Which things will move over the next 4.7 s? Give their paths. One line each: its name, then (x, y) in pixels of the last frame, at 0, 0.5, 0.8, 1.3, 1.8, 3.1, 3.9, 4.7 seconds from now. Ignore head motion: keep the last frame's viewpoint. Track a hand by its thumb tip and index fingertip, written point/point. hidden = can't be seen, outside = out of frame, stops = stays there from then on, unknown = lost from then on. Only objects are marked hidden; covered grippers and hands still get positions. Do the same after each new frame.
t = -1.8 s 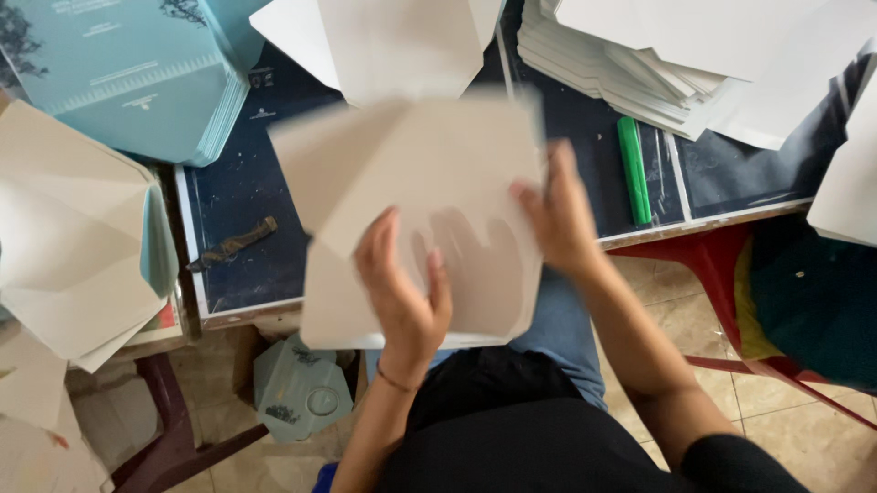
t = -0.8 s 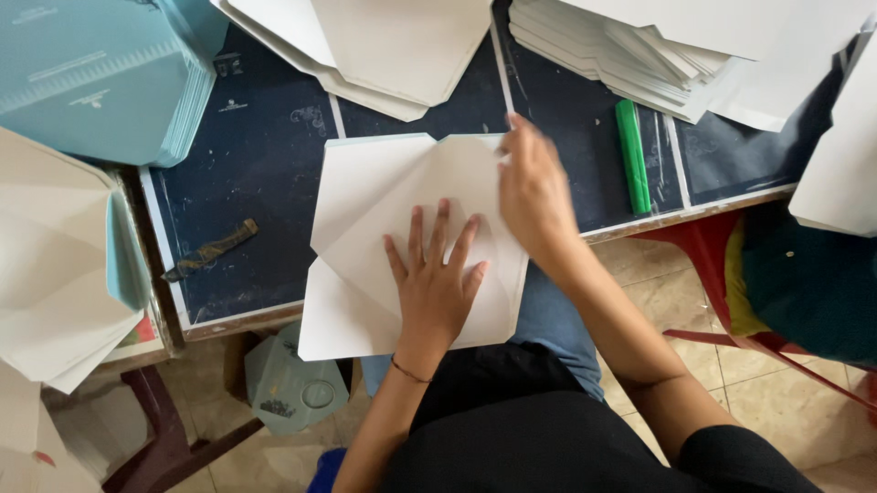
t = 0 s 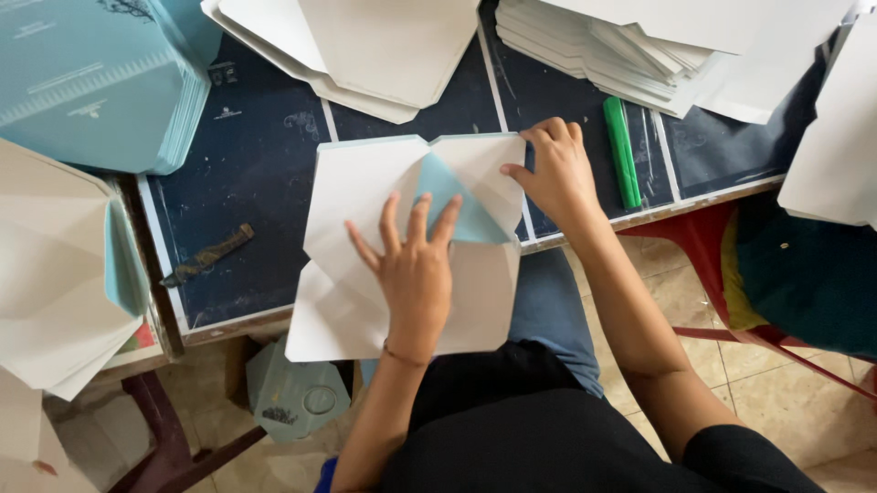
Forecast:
white and blue envelope blanks: (411, 249) (393, 269) (393, 267) (404, 244) hidden (372, 29) stops
white and blue envelope blanks: hidden hidden hidden hidden (410, 244) (410, 244) (400, 268) (404, 226)
left hand: (445, 249)/(460, 213) (442, 274)/(441, 244) (442, 281)/(425, 251) (455, 243)/(428, 198) (460, 264)/(455, 219) (464, 275)/(453, 212) (441, 273)/(451, 242) (439, 269)/(414, 253)
right hand: (508, 179)/(529, 143) (452, 207)/(450, 158) (410, 263)/(422, 200) (489, 215)/(492, 190) unknown

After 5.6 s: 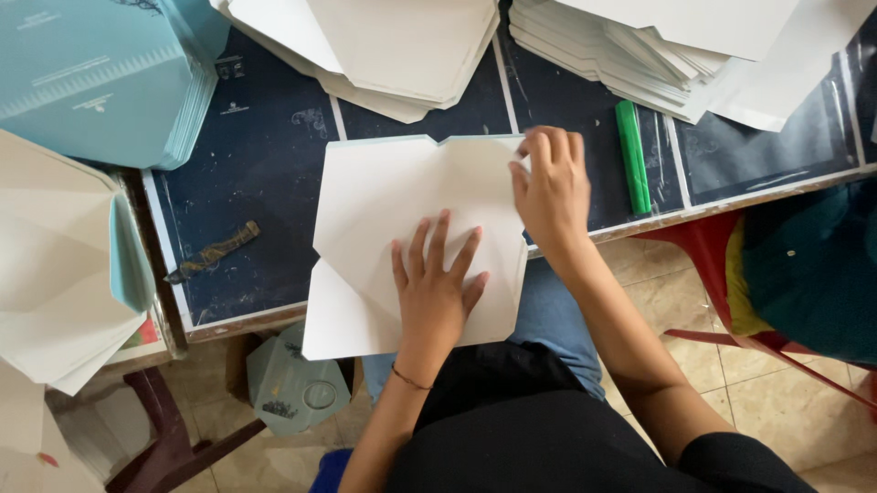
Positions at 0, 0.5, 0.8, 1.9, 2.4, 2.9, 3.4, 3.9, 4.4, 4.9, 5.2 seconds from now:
white and blue envelope blanks: (418, 244) (420, 244) (419, 246) (408, 256) (415, 146) (382, 40) stops
white and blue envelope blanks: hidden hidden hidden hidden (414, 316) (419, 244) (416, 244) (415, 243) (410, 269) stops
left hand: (487, 280)/(480, 236) (483, 283)/(436, 220) (466, 253)/(483, 212) (452, 271)/(427, 235) (434, 281)/(407, 268) (487, 270)/(473, 236) (484, 271)/(462, 234) (459, 264)/(465, 212) (451, 258)/(464, 232) (456, 275)/(457, 248) (457, 269)/(462, 242)
right hand: (514, 176)/(525, 152) (439, 248)/(443, 203) (516, 185)/(542, 143) (474, 267)/(494, 187) (533, 110)/(560, 61) (513, 184)/(539, 141) (493, 189)/(492, 171) (479, 208)/(477, 166) (511, 184)/(536, 147) (428, 243)/(445, 205) (450, 237)/(451, 168)

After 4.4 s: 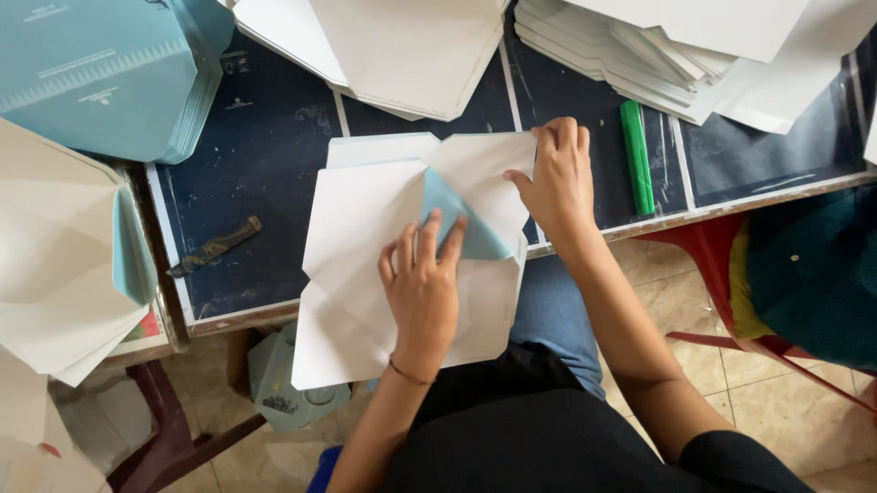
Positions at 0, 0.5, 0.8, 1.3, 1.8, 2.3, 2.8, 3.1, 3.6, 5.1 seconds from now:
white and blue envelope blanks: (411, 267) (407, 266) (406, 266) (418, 243) (403, 143) (385, 22) (385, 22) (385, 22) hidden hidden
white and blue envelope blank: hidden hidden hidden hidden (419, 241) (418, 233) (413, 240) (415, 238) outside hidden
thick stack of white and blue envelope blanks: (384, 48) (384, 48) (384, 48) (384, 48) (384, 48) (384, 48) (384, 48) (384, 48) (384, 48) (491, 208)
left hand: (452, 257)/(465, 231) (457, 274)/(458, 247) (458, 268)/(463, 241) (458, 238)/(433, 201) (463, 258)/(450, 220) (476, 269)/(465, 226) (460, 259)/(397, 223) (465, 266)/(410, 218) (387, 274)/(347, 248) (376, 235)/(275, 112)
right hand: (513, 183)/(539, 146) (428, 240)/(446, 203) (451, 235)/(453, 166) (503, 218)/(507, 192) unknown

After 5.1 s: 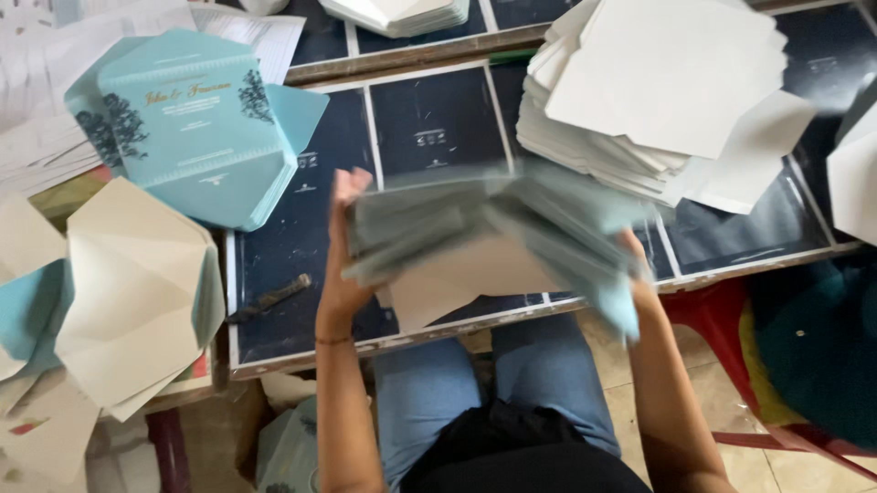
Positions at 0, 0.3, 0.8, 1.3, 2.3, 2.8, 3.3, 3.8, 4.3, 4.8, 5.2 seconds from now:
thick stack of white and blue envelope blanks: (493, 240) (531, 275) (504, 296) (526, 262) (502, 271) (458, 268) (467, 304) (468, 289) stops
left hand: (408, 276)/(344, 187) (446, 318)/(397, 245) (406, 297)/(370, 236) (437, 281)/(423, 256) (405, 301)/(395, 292) (418, 341)/(416, 351) (518, 356)/(522, 319) (504, 321)/(500, 286) (504, 320)/(501, 280) (505, 321)/(478, 273) (495, 296)/(503, 276)
right hand: (636, 269)/(630, 287) (593, 314)/(571, 294) (577, 264)/(640, 197) (584, 222)/(583, 196) (516, 284)/(543, 267) (535, 238)/(553, 209) (498, 253)/(514, 228) (512, 238)/(526, 202) (505, 237)/(517, 218) (478, 294)/(461, 246) (515, 245)/(525, 207)

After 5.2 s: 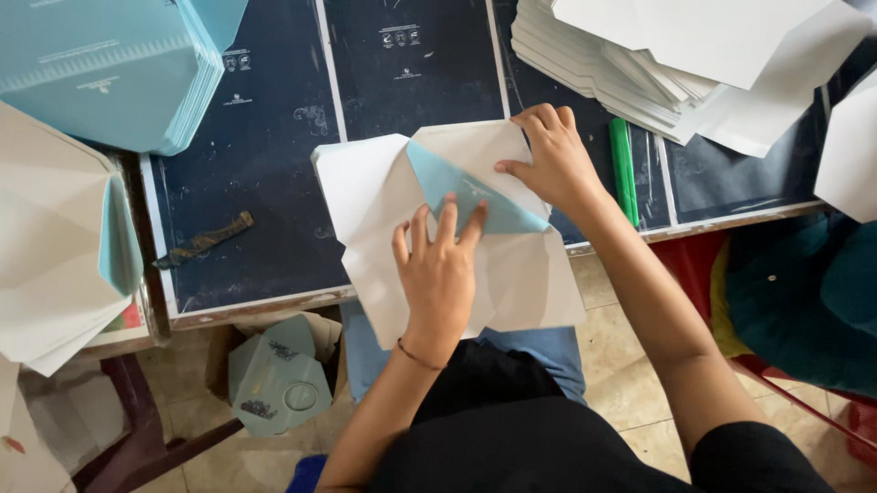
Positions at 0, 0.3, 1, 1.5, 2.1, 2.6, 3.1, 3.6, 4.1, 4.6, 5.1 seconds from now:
white and blue envelope blanks: (445, 238) (437, 258) (438, 252) (438, 221) (390, 12) stops
white and blue envelope blanks: hidden hidden hidden hidden (447, 231) (446, 233) (446, 238) (446, 234) (442, 255) (445, 250) (440, 211)
left hand: (475, 243)/(485, 220) (468, 269)/(473, 240) (456, 272)/(461, 247) (453, 275)/(466, 251) (482, 267)/(480, 220) (484, 270)/(478, 222) (497, 268)/(423, 215) (463, 244)/(482, 210) (471, 270)/(477, 234) (465, 264)/(479, 234) (468, 287)/(473, 279)
right hand: (500, 179)/(516, 132) (500, 179)/(518, 134) (463, 292)/(439, 189) (536, 196)/(539, 165) (501, 123)/(520, 97) (505, 170)/(514, 137) (443, 300)/(431, 190) (503, 177)/(520, 126) (484, 200)/(495, 161) (468, 277)/(454, 174) (544, 186)/(552, 144)

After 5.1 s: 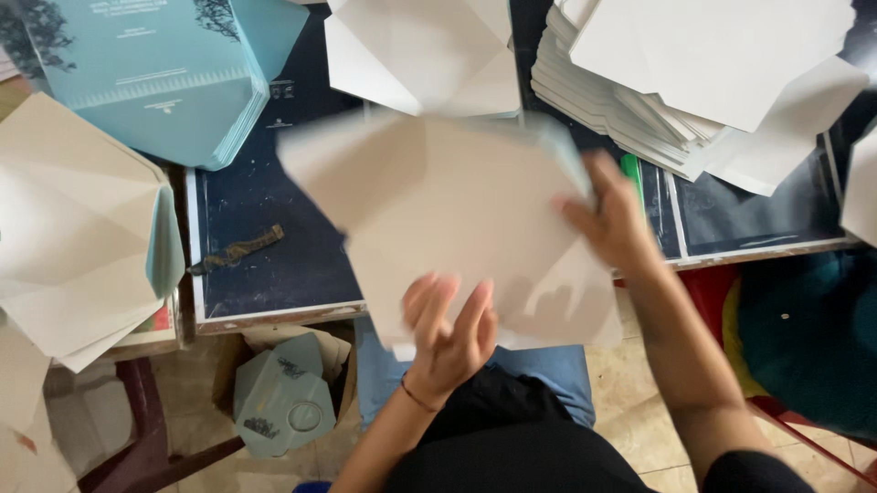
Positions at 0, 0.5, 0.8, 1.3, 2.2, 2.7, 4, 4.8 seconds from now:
white and blue envelope blanks: (459, 230) (428, 50) (428, 50) (428, 50) (428, 50) (428, 50) hidden hidden
white and blue envelope blanks: hidden (466, 250) (463, 251) (464, 254) (456, 268) (460, 269) (427, 31) (424, 51)
left hand: (486, 302)/(492, 291) (503, 291)/(498, 236) (505, 294)/(495, 246) (509, 293)/(480, 243) (474, 273)/(488, 251) (479, 288)/(483, 257) (500, 276)/(503, 233) (501, 293)/(491, 244)

